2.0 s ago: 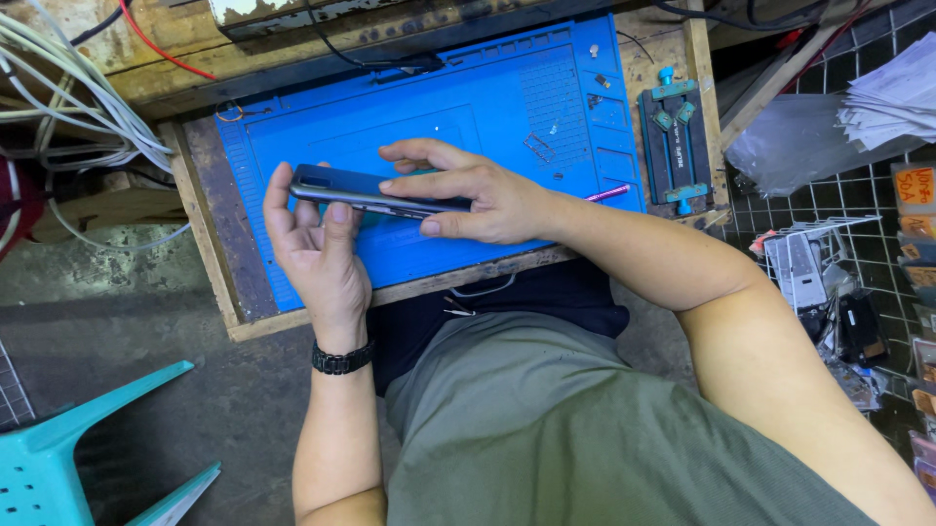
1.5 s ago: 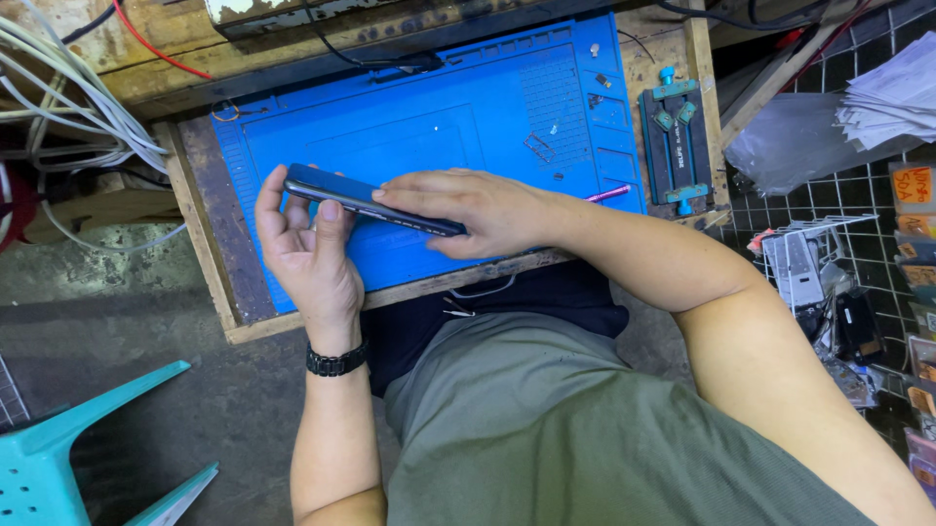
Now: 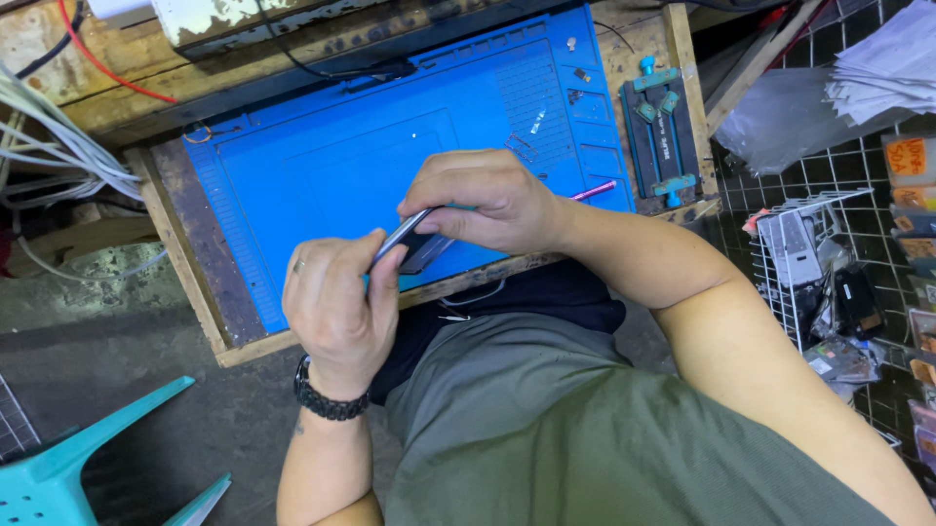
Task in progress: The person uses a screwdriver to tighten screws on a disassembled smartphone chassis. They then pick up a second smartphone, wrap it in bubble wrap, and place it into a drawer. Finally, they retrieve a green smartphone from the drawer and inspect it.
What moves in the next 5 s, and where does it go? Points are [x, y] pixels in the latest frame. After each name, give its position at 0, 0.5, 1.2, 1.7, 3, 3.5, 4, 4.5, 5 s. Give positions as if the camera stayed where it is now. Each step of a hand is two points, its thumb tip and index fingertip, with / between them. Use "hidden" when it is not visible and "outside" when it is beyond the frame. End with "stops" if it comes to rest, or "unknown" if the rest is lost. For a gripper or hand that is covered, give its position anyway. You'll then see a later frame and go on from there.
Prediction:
disassembled smartphone chassis: [405, 238] [385, 197] [380, 191] [379, 219] [397, 218] [339, 201] [335, 205] [359, 204] [360, 198]
left hand: [400, 245]/[377, 238] [371, 212]/[361, 193] [347, 223]/[335, 205] [368, 235]/[352, 226] [387, 240]/[358, 221] [331, 220]/[326, 207] [325, 223]/[323, 210] [349, 222]/[340, 196] [376, 232]/[346, 202]
right hand: [425, 225]/[410, 202] [416, 197]/[396, 157] [416, 170]/[406, 157] [406, 211]/[392, 191] [425, 200]/[411, 182] [498, 142]/[508, 121] [512, 153]/[503, 141] [406, 207]/[402, 196] [368, 230]/[365, 217]

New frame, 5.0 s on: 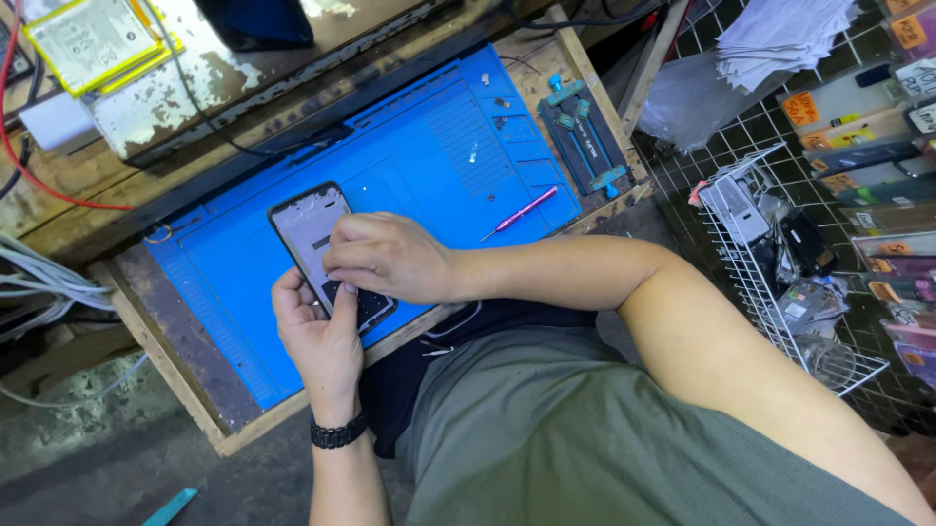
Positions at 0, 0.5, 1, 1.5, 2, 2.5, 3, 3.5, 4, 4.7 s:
disassembled smartphone chassis: [325, 251] [323, 252] [311, 247] [313, 248] [313, 259] [314, 259] [324, 259] [345, 249] [342, 250] [325, 253]
left hand: [347, 280]/[311, 259] [350, 279]/[309, 257] [336, 276]/[294, 257] [330, 272]/[289, 254] [330, 278]/[291, 262] [332, 277]/[291, 261] [345, 281]/[304, 260] [364, 277]/[336, 260] [355, 276]/[338, 255] [336, 275]/[310, 257]
right hand: [338, 281]/[333, 269] [350, 287]/[334, 271] [401, 348]/[373, 327] outside/[639, 511] outside/[591, 511] [524, 443]/[513, 470] [377, 281]/[358, 217] [368, 270]/[355, 219] [371, 273]/[358, 216] [379, 283]/[363, 233]

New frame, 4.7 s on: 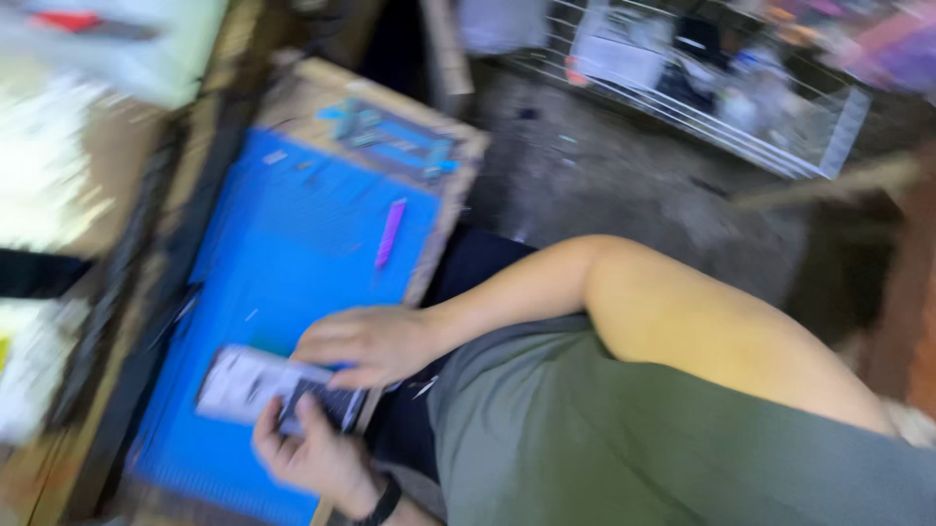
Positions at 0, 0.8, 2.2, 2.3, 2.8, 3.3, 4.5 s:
disassembled smartphone chassis: [281, 392] [279, 392] [273, 369] [279, 365] [279, 368] [271, 361] [272, 361]
wooden drawer: hidden hidden hidden hidden [177, 515] outside outside
left hand: [309, 395]/[277, 397] [309, 387]/[281, 398] outside outside outside outside outside
right hand: [339, 388]/[296, 361] [291, 390]/[214, 362] [271, 376]/[205, 348] [274, 373]/[209, 344] [273, 377]/[210, 347] [264, 371]/[204, 342] [268, 369]/[206, 347]

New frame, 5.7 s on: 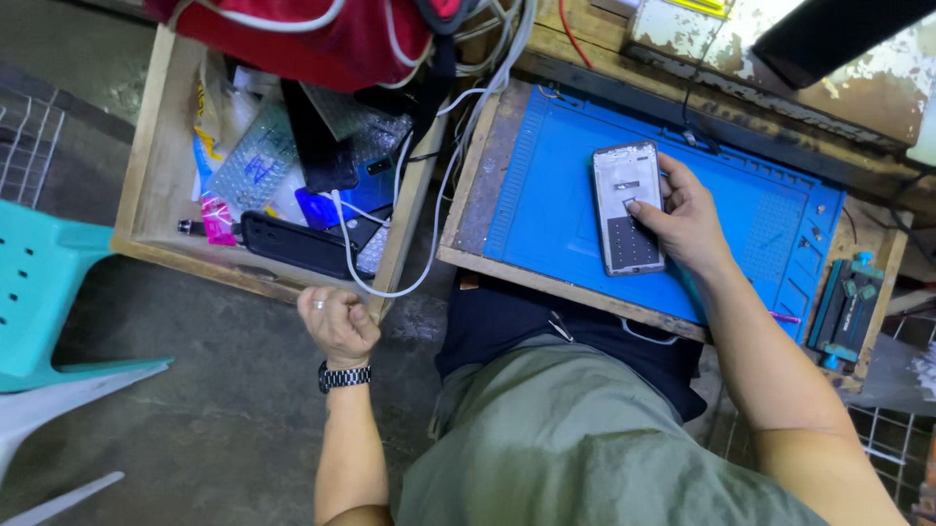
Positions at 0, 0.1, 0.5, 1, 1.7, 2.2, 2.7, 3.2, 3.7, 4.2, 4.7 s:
dark blue-grey smartphone: [316, 139] [316, 139] [316, 139] [320, 129] [293, 225] [299, 229] [304, 226] [318, 225] [311, 219] [309, 206] [304, 209]
white charging cable: [402, 292] [402, 292] [402, 292] [402, 292] [396, 306] [399, 307] [402, 293] [402, 288] [411, 303] [413, 309] [406, 304]
left hand: [359, 301]/[353, 301] [360, 300]/[356, 301] [344, 275]/[339, 280] [359, 158]/[296, 122] [267, 246]/[299, 187] [247, 245]/[307, 190] [279, 231]/[293, 190] [321, 221]/[287, 189] [339, 213]/[282, 196] [350, 205]/[260, 201] [349, 213]/[256, 206]

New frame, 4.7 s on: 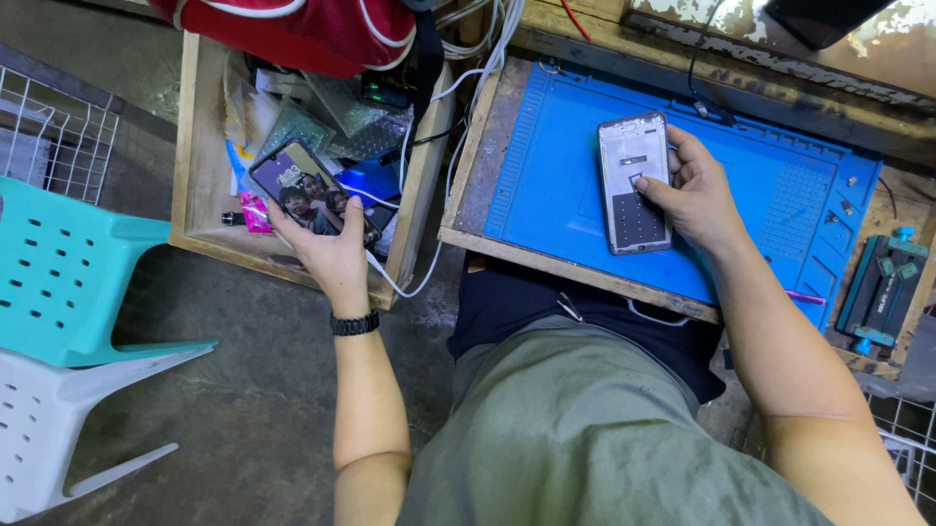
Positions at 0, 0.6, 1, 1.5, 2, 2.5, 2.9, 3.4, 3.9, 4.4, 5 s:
dark blue-grey smartphone: [312, 197] [306, 203] [298, 201] [288, 199] [276, 198] [272, 196] [261, 178] [266, 184] [271, 202] [276, 200] [280, 213]
white charging cable: [417, 291] [419, 288] [420, 284] [415, 279] [413, 272] [414, 274] [424, 266] [424, 261] [422, 258] [425, 254] [414, 258]
bubble wrap pouch with blue writing: [300, 129] [300, 129] [300, 129] [300, 129] [300, 129] [300, 129] [300, 129] [300, 129] [300, 129] [300, 129] [274, 146]
left hand: [356, 201]/[269, 196] [344, 214]/[265, 201] [331, 231]/[256, 198] [337, 206]/[244, 203] [340, 199]/[230, 208] [335, 193]/[227, 204] [294, 167]/[230, 182] [289, 164]/[247, 186] [282, 177]/[269, 195] [295, 182]/[272, 207] [291, 167]/[243, 176]

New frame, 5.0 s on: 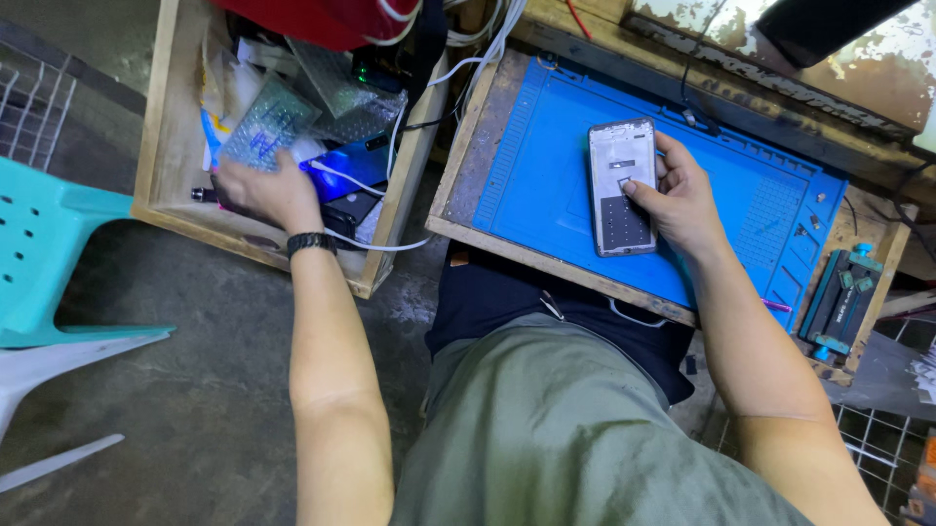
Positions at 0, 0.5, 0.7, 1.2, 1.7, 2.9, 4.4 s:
disassembled smartphone chassis: [623, 187] [629, 193] [630, 192] [666, 204] [702, 179] [666, 189] [309, 171]
small thin black bracket: [624, 184] [630, 190] [633, 189] [665, 185] [701, 181] [685, 176] hidden
clear bubble wrap sleeve: [328, 77] [323, 74] [281, 87] [537, 185] [644, 193] [656, 219] [335, 159]
left hand: [281, 151]/[230, 156] [328, 92]/[316, 83] [293, 146]/[273, 131] [506, 247]/[488, 213] [589, 231]/[578, 203] [654, 244]/[642, 216] [318, 203]/[303, 197]
right hand: [626, 186]/[641, 132] [631, 193]/[649, 138] [634, 194]/[662, 129] [668, 207]/[721, 143] [704, 186]/[775, 133] [693, 190]/[732, 158] [626, 230]/[619, 202]

